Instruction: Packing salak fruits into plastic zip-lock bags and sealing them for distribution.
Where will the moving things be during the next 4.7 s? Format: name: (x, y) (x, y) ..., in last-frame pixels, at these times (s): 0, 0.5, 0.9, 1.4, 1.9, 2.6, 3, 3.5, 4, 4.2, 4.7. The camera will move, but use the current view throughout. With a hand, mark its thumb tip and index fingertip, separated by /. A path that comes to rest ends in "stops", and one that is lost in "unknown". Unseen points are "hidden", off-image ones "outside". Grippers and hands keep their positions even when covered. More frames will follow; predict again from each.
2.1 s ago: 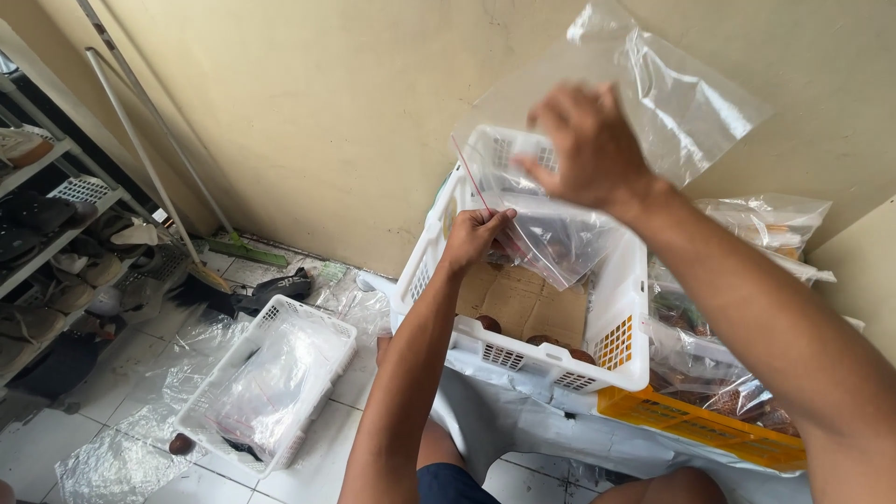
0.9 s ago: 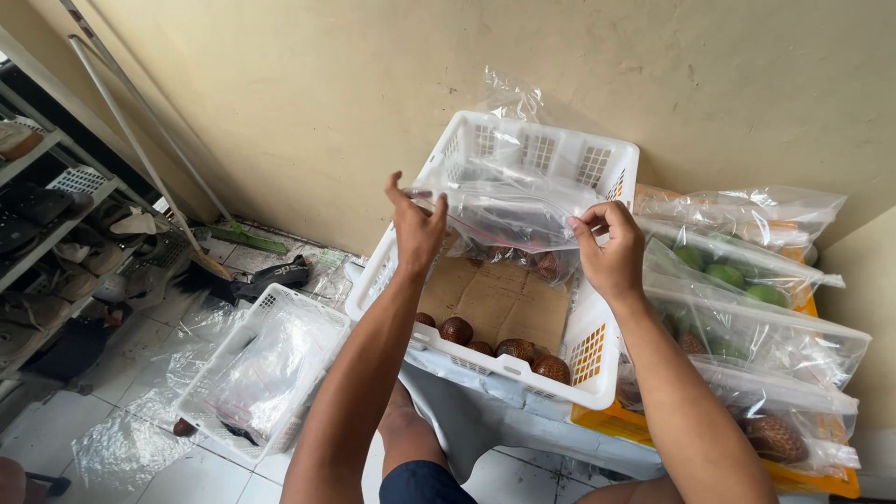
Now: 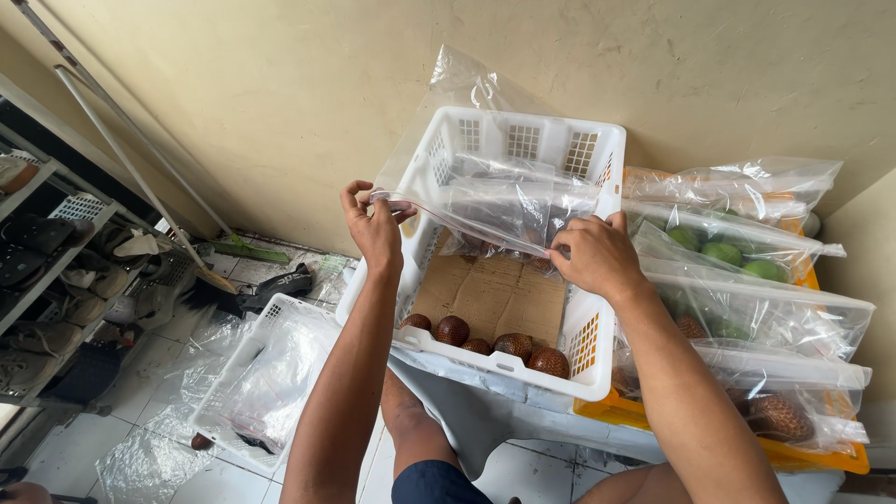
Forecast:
clear plastic zip-lock bag: (476, 182) (497, 183) (503, 177) (509, 174) (520, 176) (510, 198) (514, 207) (510, 202) (516, 193) (508, 187) (527, 190)
left hand: (378, 195)/(370, 186) (412, 192)/(409, 183) (420, 199)/(399, 184) (423, 198)/(409, 181) (433, 200)/(419, 185) (428, 199)/(433, 195) (424, 207)/(426, 210) (426, 208)/(423, 198) (421, 201)/(416, 194) (405, 200)/(399, 195) (437, 205)/(418, 193)
right hand: (554, 250)/(556, 250) (578, 222)/(580, 218) (611, 198)/(614, 191) (614, 197)/(615, 180) (630, 190)/(633, 177) (602, 183)/(600, 200) (609, 192)/(613, 211) (604, 206)/(619, 206) (618, 195)/(627, 199) (602, 178)/(615, 188) (627, 192)/(640, 177)

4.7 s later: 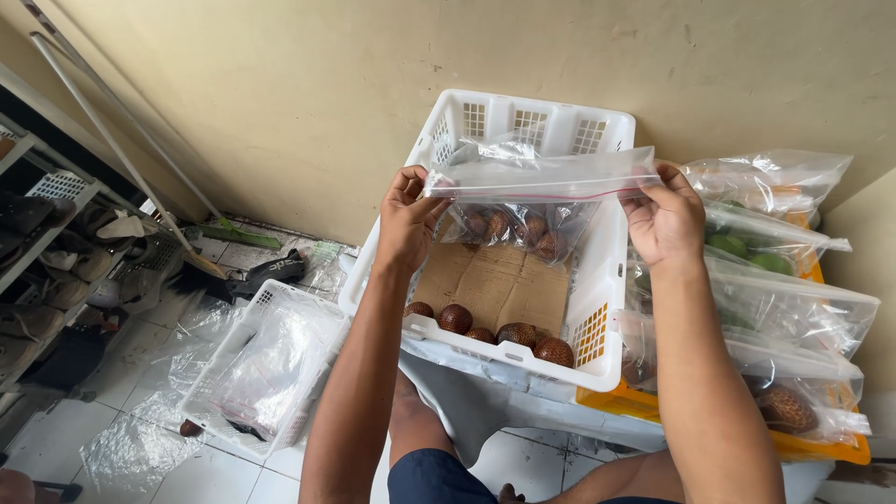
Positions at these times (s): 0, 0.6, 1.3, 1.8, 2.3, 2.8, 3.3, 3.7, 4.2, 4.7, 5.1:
clear plastic zip-lock bag: (539, 176) (521, 193) (527, 185) (522, 178) (520, 177) (521, 199) (535, 191) (544, 192) (549, 181) (555, 183) (544, 214)
left hand: (446, 189)/(426, 176) (422, 197)/(414, 201) (426, 186)/(420, 183) (420, 183)/(411, 174) (419, 181)/(418, 169) (423, 191)/(419, 199) (450, 191)/(437, 177) (459, 189)/(447, 186) (438, 192)/(423, 177) (432, 201)/(424, 175) (443, 217)/(439, 218)
right hand: (640, 181)/(654, 166) (618, 183)/(634, 179) (639, 183)/(636, 184) (628, 170)/(638, 171) (619, 184)/(628, 171) (623, 189)/(624, 202) (640, 190)/(635, 165) (638, 192)/(636, 169) (657, 176)/(672, 174) (684, 172)/(692, 158) (657, 187)/(658, 173)

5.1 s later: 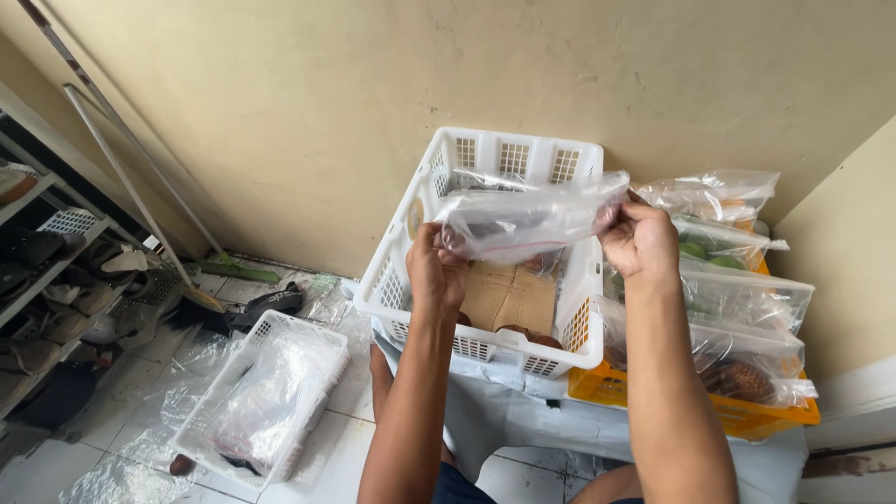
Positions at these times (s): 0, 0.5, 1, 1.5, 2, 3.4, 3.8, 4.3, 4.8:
clear plastic zip-lock bag: (529, 220) (545, 214) (538, 203) (532, 226) (536, 219) (533, 225) (542, 242) (539, 234) (533, 226)
left hand: (444, 221)/(441, 223) (451, 207)/(450, 206) (440, 212)/(430, 200) (448, 221)/(447, 223) (453, 214)/(442, 209) (438, 236)/(434, 226) (466, 239)/(466, 251) (467, 243)/(460, 227) (440, 237)/(429, 222)
right hand: (622, 197)/(621, 185) (649, 193)/(642, 196) (644, 207)/(643, 189) (618, 207)/(618, 197) (636, 208)/(629, 206) (641, 217)/(640, 212) (627, 227)/(624, 221) (631, 246)/(634, 205) (630, 229)/(637, 213)

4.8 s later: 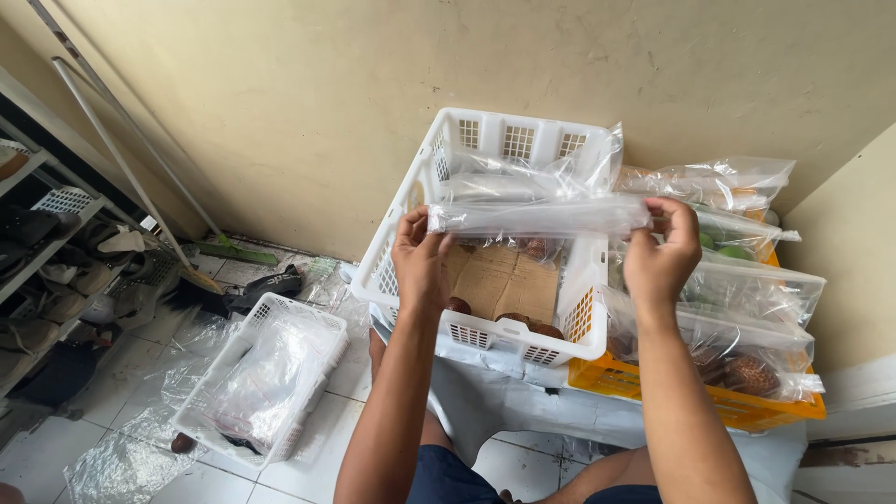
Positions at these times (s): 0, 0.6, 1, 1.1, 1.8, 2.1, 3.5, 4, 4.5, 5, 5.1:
clear plastic zip-lock bag: (539, 213) (550, 215) (538, 222) (534, 228) (499, 252) (472, 258) (506, 273) (507, 267) (504, 287) (498, 285) (498, 283)
brown salak fruit: (458, 307) (458, 307) (458, 307) (458, 307) (458, 307) (458, 307) (458, 307) (455, 316) (462, 252) (471, 265) (456, 261)
left hand: (443, 223)/(430, 208) (451, 230)/(443, 205) (447, 223)/(456, 196) (492, 238)/(508, 224) (497, 296)/(478, 255) (475, 288)/(468, 257) (449, 255)/(452, 257) stops
right hand: (640, 218)/(648, 202) (640, 213)/(652, 197) (632, 214)/(623, 188) (618, 211)/(608, 187) (542, 244)/(541, 209) (486, 250)/(476, 253) (461, 271)/(458, 275) (463, 327)/(454, 284) (471, 275)/(469, 244) (485, 273)/(488, 252) (483, 274)/(479, 264)

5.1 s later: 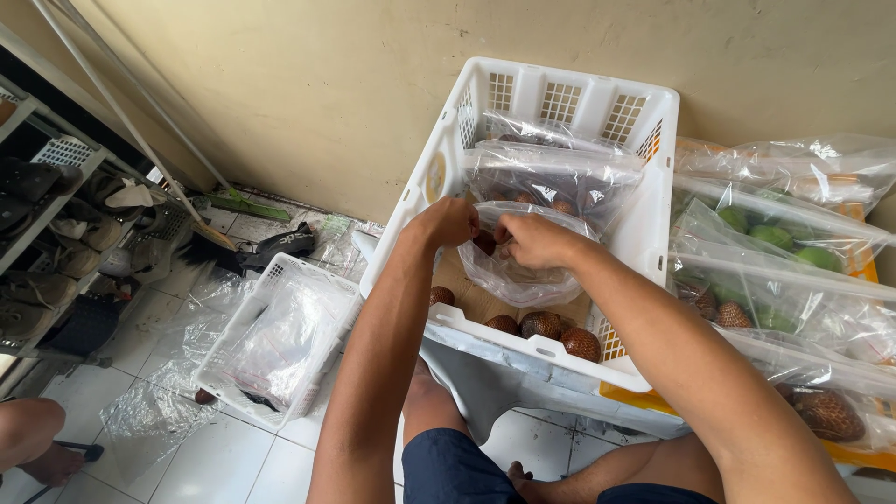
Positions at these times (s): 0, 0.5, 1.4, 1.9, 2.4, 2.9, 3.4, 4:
brown salak fruit: (441, 297) (441, 297) (444, 291) (477, 255) (499, 271) (496, 277) (492, 271) (488, 268)
right hand: (509, 260)/(504, 247) (514, 264)/(497, 260) (473, 320)/(442, 304) (480, 276)/(458, 249) (511, 271)/(498, 254) (521, 294)/(508, 300) (500, 276)/(503, 280) (531, 337)/(526, 320)

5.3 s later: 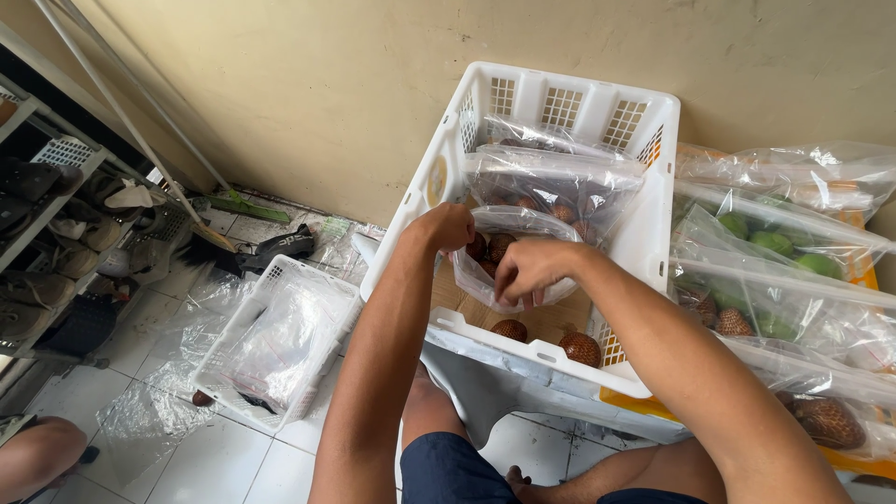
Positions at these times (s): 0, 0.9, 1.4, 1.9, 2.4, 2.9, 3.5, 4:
clear plastic zip-lock bag: (518, 259) (521, 269) (521, 266) (517, 260) (511, 259) (521, 263) (520, 245) (523, 210)
brown salak fruit: (515, 266) hidden hidden (541, 262) (541, 262) (541, 262) hidden hidden
brown salak fruit: (510, 330) (513, 242) (505, 250) (505, 250) (505, 250) (505, 250) hidden hidden
brown salak fruit: (580, 350) (580, 350) (580, 350) (577, 348) (541, 285) (527, 280) (529, 272) hidden
left hand: (463, 238)/(472, 243) (461, 235)/(471, 242) (462, 235)/(472, 242) (458, 236)/(472, 242) (460, 233)/(474, 240) (488, 230)/(472, 203) (490, 228)/(483, 219) (444, 169)/(446, 161)
right hand: (504, 301)/(498, 299) (514, 268)/(505, 247) (522, 267)/(530, 270) (552, 340)/(547, 330) (518, 274)/(519, 273) (554, 247)/(568, 217) (553, 203)/(559, 204) (597, 197)/(600, 185)

